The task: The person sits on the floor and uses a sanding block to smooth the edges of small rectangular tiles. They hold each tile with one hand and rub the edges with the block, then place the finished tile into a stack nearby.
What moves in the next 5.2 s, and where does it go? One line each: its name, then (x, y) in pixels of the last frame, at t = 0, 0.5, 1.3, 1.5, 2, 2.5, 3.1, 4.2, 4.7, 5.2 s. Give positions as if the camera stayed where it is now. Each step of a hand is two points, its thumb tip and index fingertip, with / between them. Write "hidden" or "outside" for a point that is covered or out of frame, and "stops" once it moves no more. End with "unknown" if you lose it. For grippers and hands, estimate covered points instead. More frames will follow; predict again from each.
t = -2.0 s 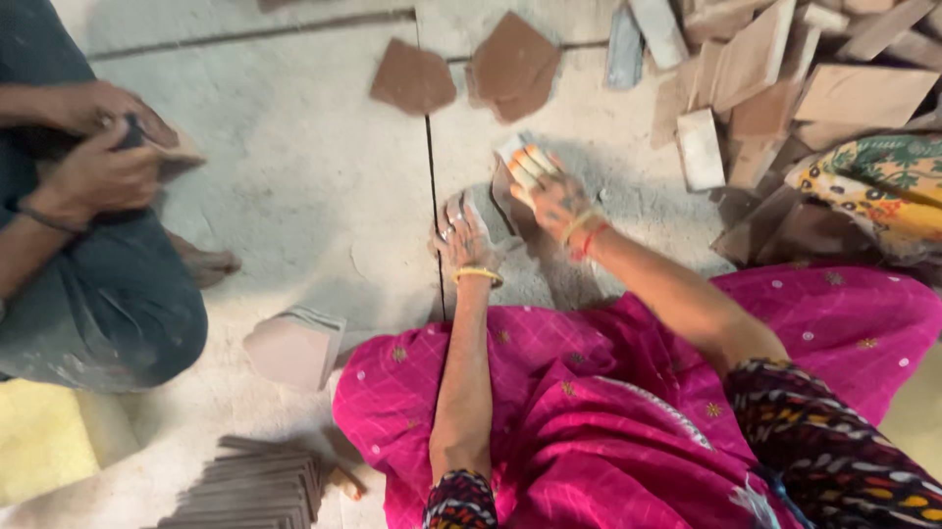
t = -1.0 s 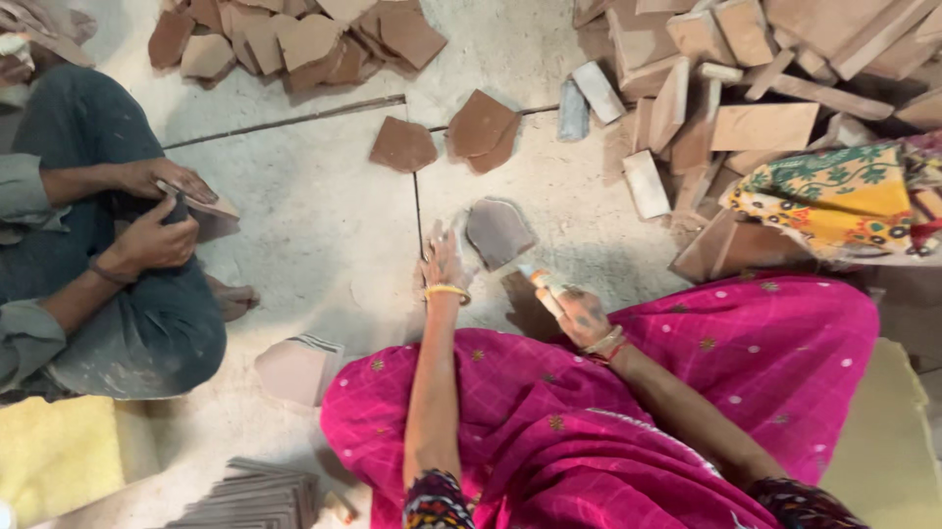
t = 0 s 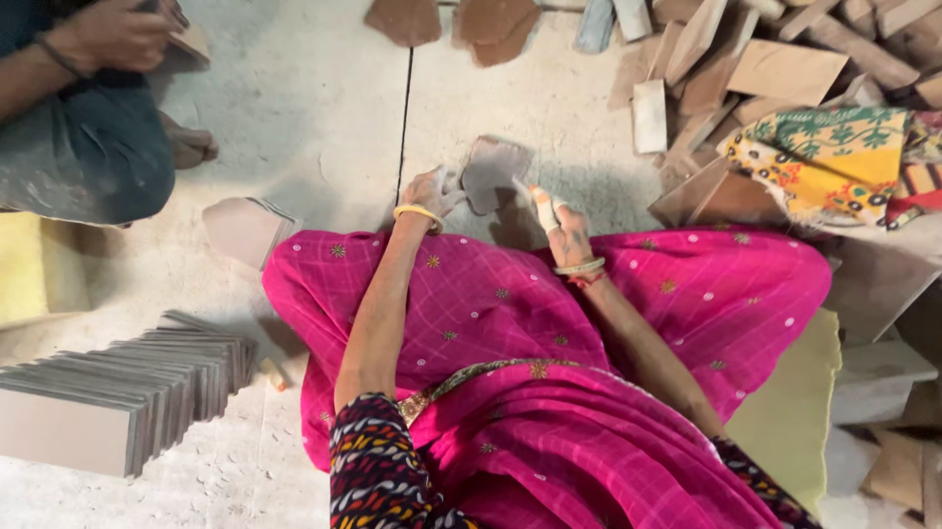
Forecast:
shield-shaped pinkish-grey tile: (495, 172) (528, 177) (534, 178) (514, 188) (518, 180) (509, 170) (511, 169) (511, 162) (521, 164) (496, 170)
small blue-grey sanding block: (528, 193) (519, 184) (496, 175) (512, 154) (529, 173) (510, 175) (526, 165) (520, 170) (507, 175) (492, 147)
left hand: (469, 193)/(455, 166) (503, 214)/(496, 217) (499, 219)/(489, 212) (505, 219)/(493, 221) (512, 219)/(494, 200) (492, 206)/(470, 154) (509, 199)/(480, 154) (501, 202)/(485, 187) (505, 203)/(487, 192) (481, 168)/(485, 177)
right hand: (547, 213)/(545, 206) (526, 222)/(513, 203) (495, 200)/(495, 183) (511, 189)/(512, 171) (540, 207)/(530, 193) (516, 219)/(506, 200) (534, 199)/(519, 187) (532, 210)/(517, 195) (527, 209)/(507, 192) (514, 199)/(496, 181)

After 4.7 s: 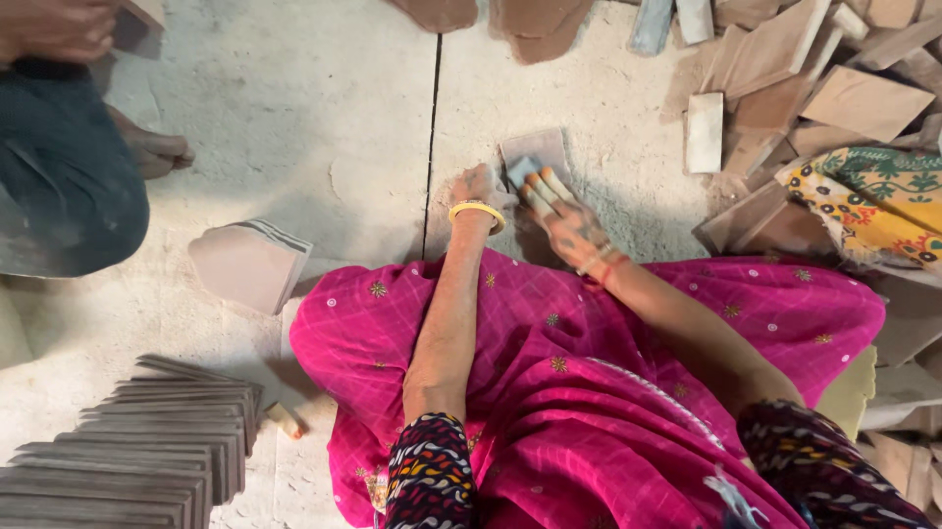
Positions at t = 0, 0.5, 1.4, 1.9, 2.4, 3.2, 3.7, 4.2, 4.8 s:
shield-shaped pinkish-grey tile: (536, 160) (511, 167) (524, 160) (517, 163) (518, 167) (535, 160) (535, 160) (537, 163) (520, 172)
small blue-grey sanding block: (525, 175) (506, 141) (516, 160) (539, 122) (546, 138) (507, 157) (513, 191) (532, 194) (521, 157)
left hand: (514, 200)/(493, 187) (491, 162)/(492, 170) (510, 204)/(474, 152) (515, 205)/(490, 141) (517, 208)/(478, 139) (463, 159)/(457, 139) (481, 143)/(477, 127) (516, 141)/(495, 117) (479, 136)/(518, 121)
right hand: (545, 212)/(525, 193) (530, 200)/(509, 179) (530, 193)/(523, 172) (540, 188)/(537, 171) (542, 198)/(539, 172) (531, 198)/(507, 181) (521, 210)/(511, 189) (542, 238)/(531, 213) (511, 200)/(517, 171)

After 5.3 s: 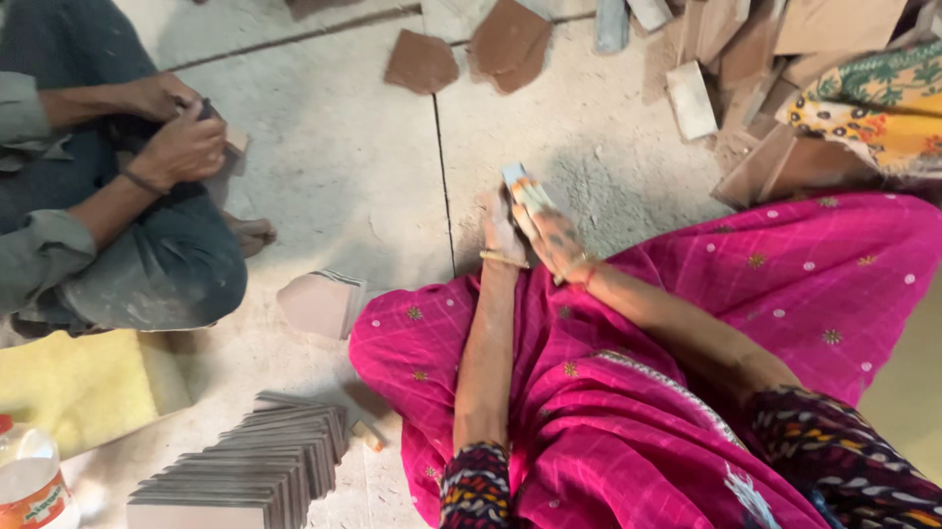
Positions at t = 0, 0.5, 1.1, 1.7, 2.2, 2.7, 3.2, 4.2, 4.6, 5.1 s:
shield-shaped pinkish-grey tile: (523, 206) (533, 205) (525, 196) (533, 210) (542, 212) (532, 209) (526, 207) (529, 213) (542, 208) (545, 213)
small blue-grey sanding block: (517, 181) (507, 202) (514, 171) (530, 197) (511, 195) (516, 189) (531, 182) (546, 194) (510, 178) (515, 204)
left hand: (484, 185)/(515, 167) (461, 188)/(503, 154) (477, 185)/(523, 158) (476, 188)/(525, 164) (475, 198)/(525, 173) (471, 193)/(526, 168) (471, 195)/(528, 176) (484, 186)/(524, 166) (487, 187)/(525, 166) (479, 195)/(532, 172)
right hand: (530, 232)/(520, 207) (523, 235)/(516, 210) (522, 226)/(515, 203) (521, 255)/(511, 230) (514, 252)/(507, 227) (516, 244)/(502, 226) (518, 233)/(519, 221) (536, 250)/(523, 230) (508, 238)/(495, 213) (509, 260)/(506, 221)

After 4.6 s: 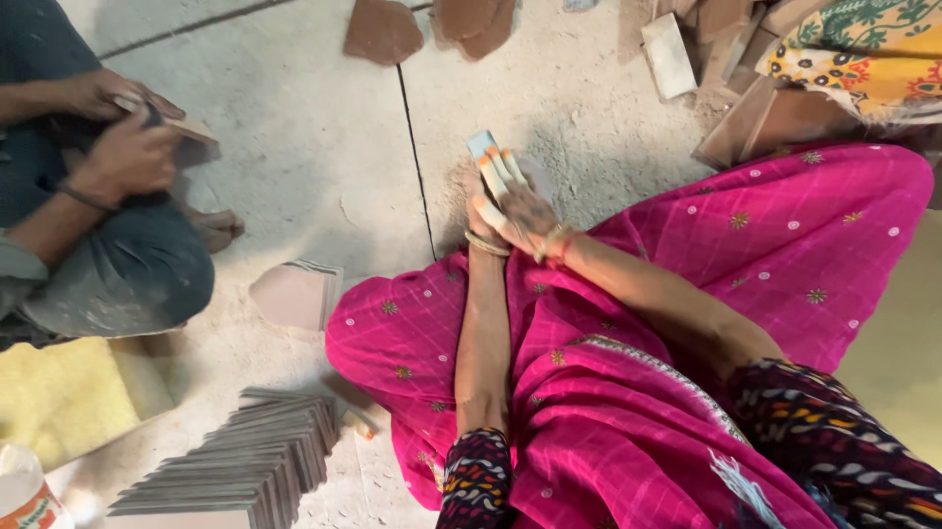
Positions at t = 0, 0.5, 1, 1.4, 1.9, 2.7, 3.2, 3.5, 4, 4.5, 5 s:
shield-shaped pinkish-grey tile: (520, 179) (523, 185) (523, 182) (526, 167) (517, 172) (527, 189) (530, 192) (527, 199) (551, 188) (546, 204) (558, 193)
small blue-grey sanding block: (484, 150) (491, 177) (505, 175) (504, 168) (570, 131) (537, 159) (526, 169) (521, 177) (563, 153) (547, 175) (544, 150)
left hand: (461, 162)/(500, 137) (455, 171)/(508, 143) (474, 157)/(514, 146) (472, 173)/(501, 142) (452, 178)/(494, 136) (537, 196)/(536, 171) (542, 201)/(535, 193) (534, 201)/(534, 189) (556, 197)/(556, 176) (547, 215)/(547, 203) (566, 206)/(563, 196)
right hand: (487, 213)/(472, 188) (489, 236)/(484, 195) (501, 224)/(505, 191) (513, 208)/(514, 174) (604, 125)/(580, 123) (562, 192)/(555, 165) (568, 210)/(555, 192) (574, 210)/(555, 192) (580, 169)/(578, 152) (572, 193)/(564, 171) (565, 174)/(562, 154)

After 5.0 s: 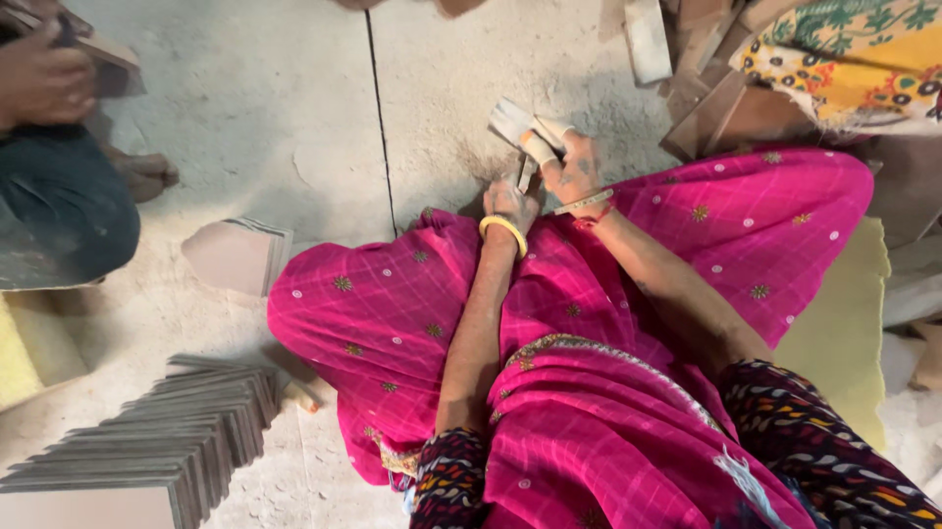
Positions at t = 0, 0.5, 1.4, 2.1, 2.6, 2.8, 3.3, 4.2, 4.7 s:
small blue-grey sanding block: (517, 125) (506, 149) (519, 133) (520, 121) (521, 130) (514, 117) (551, 112) (529, 116) (528, 123)
right hand: (536, 152)/(534, 130) (539, 169)/(529, 136) (532, 161)/(529, 136) (545, 154)/(534, 132) (547, 155)/(546, 128) (545, 146)/(537, 122) (562, 134)/(559, 120) (550, 144)/(551, 117) (563, 159)/(553, 128)

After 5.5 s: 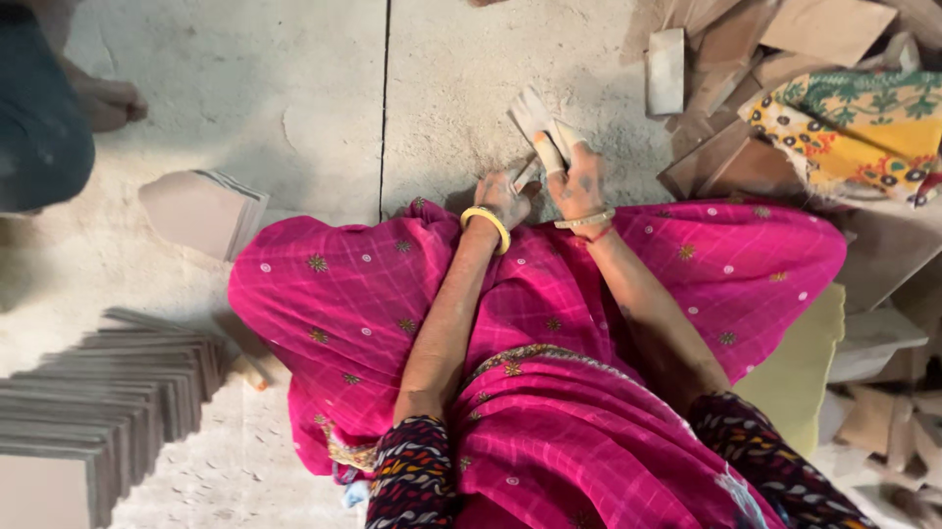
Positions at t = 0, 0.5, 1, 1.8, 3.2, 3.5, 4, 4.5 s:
shield-shaped pinkish-grey tile: (525, 173) (517, 196) (520, 192) (512, 186) (515, 177) (523, 170) (534, 175) (534, 184)
small blue-grey sanding block: (533, 116) (521, 157) (526, 154) (515, 145) (521, 118) (538, 113) (535, 123) (547, 133)
left hand: (534, 189)/(529, 171) (531, 199)/(527, 191) (529, 202)/(527, 186) (527, 200)/(526, 181) (532, 188)/(527, 169) (526, 195)/(531, 163) (548, 186)/(538, 176) (546, 203)/(535, 183)
right hand: (553, 167)/(553, 138) (543, 195)/(547, 167) (542, 192)/(551, 168) (540, 178)/(539, 150) (537, 152)/(541, 125) (547, 134)/(543, 124) (538, 150)/(547, 142) (556, 163)/(558, 142)

